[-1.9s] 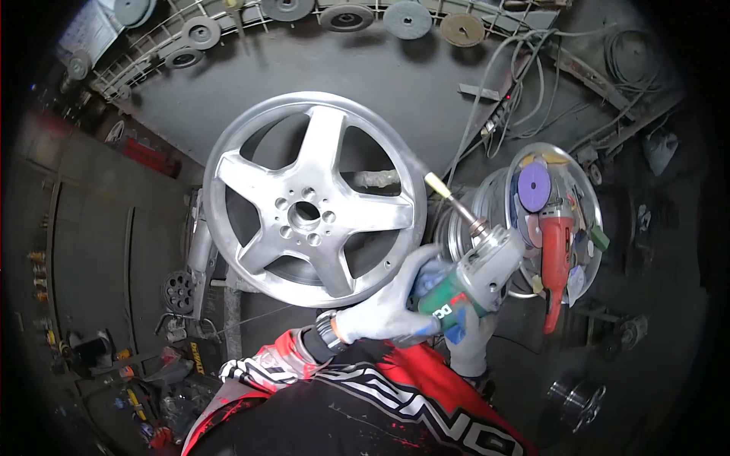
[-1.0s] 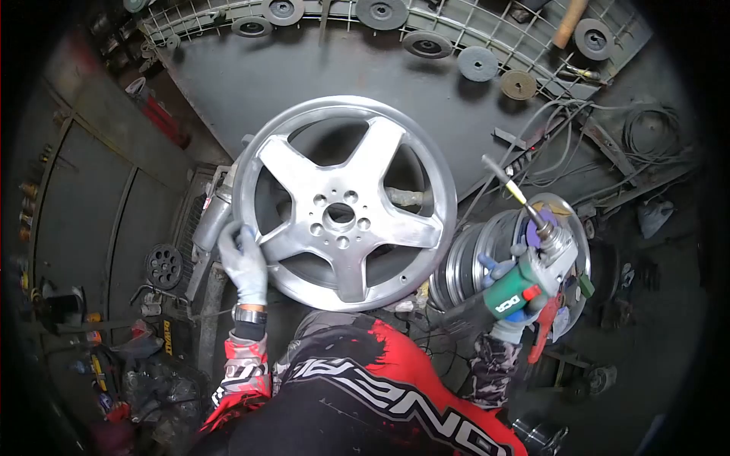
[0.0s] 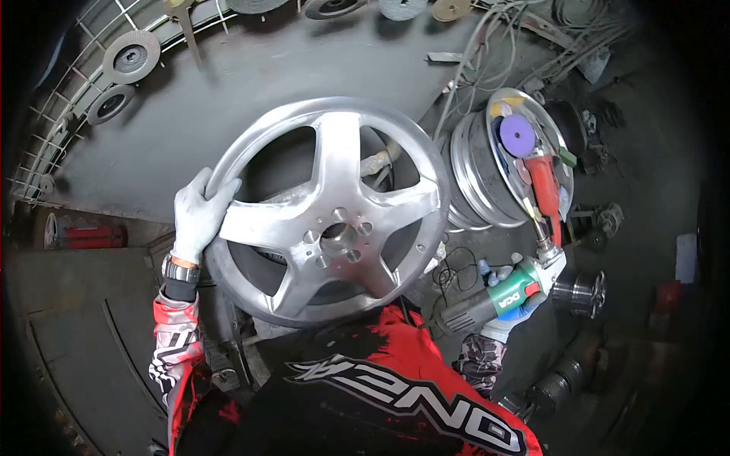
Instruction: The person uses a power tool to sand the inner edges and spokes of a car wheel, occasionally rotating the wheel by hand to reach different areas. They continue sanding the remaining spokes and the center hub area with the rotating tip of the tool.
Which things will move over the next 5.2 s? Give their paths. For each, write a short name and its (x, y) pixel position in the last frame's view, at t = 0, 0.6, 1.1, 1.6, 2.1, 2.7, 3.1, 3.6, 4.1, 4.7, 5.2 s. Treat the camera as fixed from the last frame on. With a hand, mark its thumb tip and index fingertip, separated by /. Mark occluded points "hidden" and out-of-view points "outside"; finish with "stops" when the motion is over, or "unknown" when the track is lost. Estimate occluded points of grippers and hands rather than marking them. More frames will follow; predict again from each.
green DCA angle grinder with sanding tip: (525, 283) (540, 318) (465, 361) (470, 394) (479, 376) (431, 258) (451, 177) (421, 163) (401, 166) (401, 192) (396, 214)
left hand: (235, 179)/(216, 187) (223, 260)/(216, 258) (260, 321)/(258, 325) (342, 389)/(349, 383) (367, 397)/(376, 373) (416, 231)/(455, 204) (439, 133)/(448, 118) (406, 117)/(412, 98) (381, 121)/(394, 97) (376, 149)/(399, 129) (378, 185)/(400, 159)
right hand: (546, 292)/(519, 251) (556, 339)/(539, 282) (470, 379)/(468, 329) (495, 402)/(465, 370) (494, 404)/(525, 342) (454, 248)/(483, 182) (456, 151)/(468, 113) (409, 136)/(434, 94) (387, 140)/(420, 97) (400, 174)/(432, 125) (383, 218)/(428, 150)

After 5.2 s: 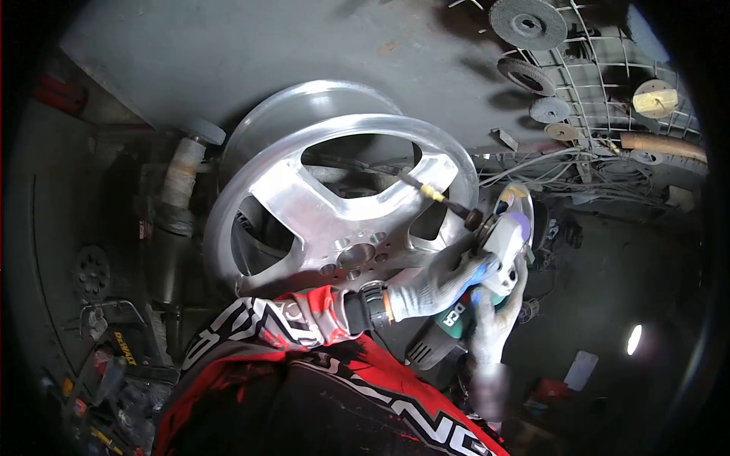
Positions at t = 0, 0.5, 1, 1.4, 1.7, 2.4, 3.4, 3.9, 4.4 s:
green DCA angle grinder with sanding tip: (477, 285) (449, 323) (398, 333) (417, 315) (386, 323) (385, 326) (394, 325) (412, 318) (406, 314)
left hand: (490, 264)/(491, 240) (456, 334)/(464, 287) (396, 365)/(418, 325) (413, 343)/(432, 312) (378, 356)/(402, 321) (378, 358)/(404, 320) (377, 355)/(407, 320) (396, 342)/(419, 312) (392, 338)/(407, 305)
right hand: (475, 288)/(516, 248) (422, 347)/(456, 299) (368, 357)/(410, 301) (379, 333)/(432, 287) (359, 347)/(404, 288) (354, 349)/(397, 289) (363, 338)/(407, 292) (373, 331)/(426, 287) (369, 335)/(418, 282)

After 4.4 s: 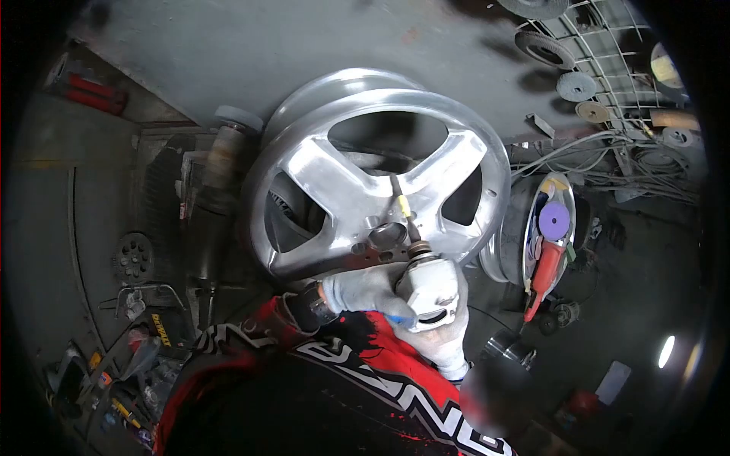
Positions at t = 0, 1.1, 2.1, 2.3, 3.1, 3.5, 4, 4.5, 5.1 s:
green DCA angle grinder with sanding tip: (429, 293) (421, 283) (413, 280) (425, 278) (425, 274) (428, 275) (420, 281) (427, 283) (429, 284)
left hand: (411, 316)/(432, 286) (406, 304)/(427, 265) (393, 299)/(417, 263) (401, 306)/(424, 264) (405, 287)/(439, 255) (402, 287)/(440, 259) (399, 305)/(426, 267) (405, 301)/(434, 271) (411, 307)/(437, 271)
right hand: (390, 313)/(443, 260) (381, 311)/(426, 247) (378, 302)/(423, 240) (390, 303)/(436, 241) (391, 300)/(441, 235) (391, 300)/(445, 236) (391, 305)/(435, 241) (394, 306)/(443, 245) (399, 305)/(445, 245)

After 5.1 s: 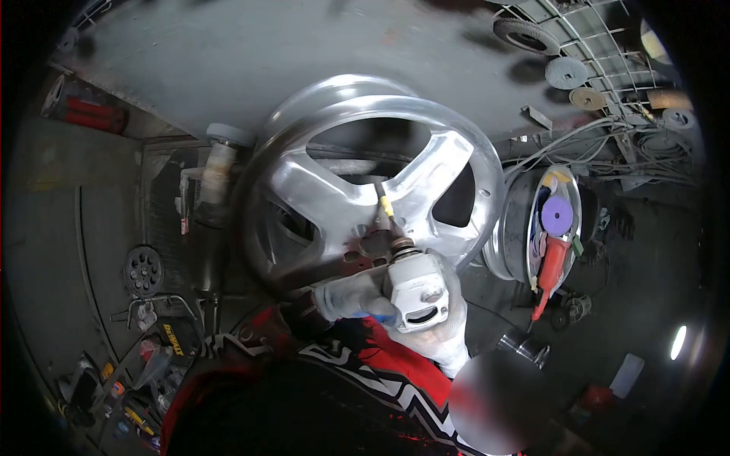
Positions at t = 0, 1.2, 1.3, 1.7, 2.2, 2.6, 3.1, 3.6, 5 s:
green DCA angle grinder with sanding tip: (416, 292) (398, 300) (401, 300) (401, 295) (405, 291) (400, 293) (417, 288) (408, 288) (418, 298)
left hand: (397, 315)/(425, 278) (381, 327)/(408, 286) (385, 327)/(412, 287) (386, 318)/(415, 282) (381, 312)/(416, 271) (382, 319)/(414, 276) (397, 306)/(424, 275) (380, 303)/(418, 269) (399, 321)/(422, 284)
right hand: (385, 314)/(431, 251) (371, 322)/(409, 261) (374, 322)/(414, 261) (378, 311)/(424, 252) (376, 313)/(419, 255) (372, 317)/(413, 255) (384, 311)/(431, 250) (374, 308)/(418, 252) (385, 317)/(426, 262)

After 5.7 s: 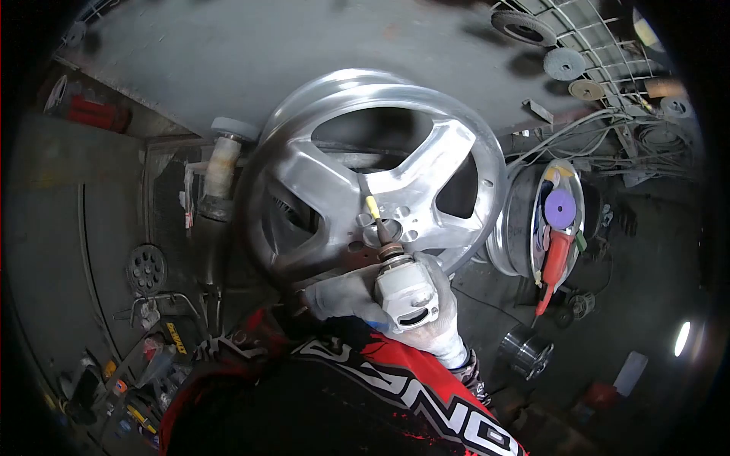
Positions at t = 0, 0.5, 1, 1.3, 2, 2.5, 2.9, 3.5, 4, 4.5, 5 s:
green DCA angle grinder with sanding tip: (406, 294) (406, 298) (409, 298) (389, 300) (397, 303) (393, 307) (461, 315) (406, 320) (403, 298) (387, 308) (375, 303)
left hand: (392, 326)/(422, 285) (390, 327)/(422, 291) (389, 327)/(420, 286) (370, 330)/(402, 289) (375, 328)/(407, 292) (373, 335)/(409, 293) (442, 339)/(468, 292) (441, 297)/(449, 288) (420, 283)/(449, 272) (404, 290)/(431, 281) (397, 294)/(404, 276)
right hand: (383, 319)/(416, 254) (385, 316)/(419, 260) (391, 314)/(427, 264) (380, 319)/(410, 267) (384, 320)/(415, 274) (381, 324)/(409, 277) (416, 330)/(481, 285) (440, 317)/(433, 288) (412, 293)/(425, 269) (418, 306)/(412, 275) (403, 301)/(395, 270)

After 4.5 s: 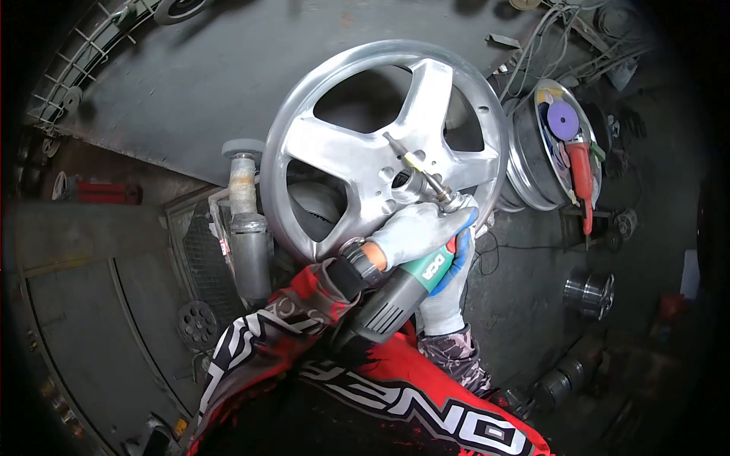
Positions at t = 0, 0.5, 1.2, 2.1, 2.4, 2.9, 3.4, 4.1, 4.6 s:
green DCA angle grinder with sanding tip: (437, 251) (424, 254) (429, 251) (432, 250) (425, 255) (432, 251) (420, 257) (437, 250) (428, 255)
left hand: (446, 229)/(469, 210) (442, 237)/(443, 220) (453, 221)/(426, 213) (460, 216)/(431, 209) (445, 228)/(431, 219) (457, 228)/(447, 214) (441, 228)/(426, 219) (455, 236)/(449, 213) (454, 229)/(443, 216)
right hand: (464, 233)/(448, 209) (449, 239)/(432, 216) (426, 243)/(436, 218) (435, 242)/(441, 217) (411, 249)/(433, 221) (420, 248)/(447, 220) (430, 244)/(430, 220) (406, 257)/(452, 221) (413, 254)/(446, 226)

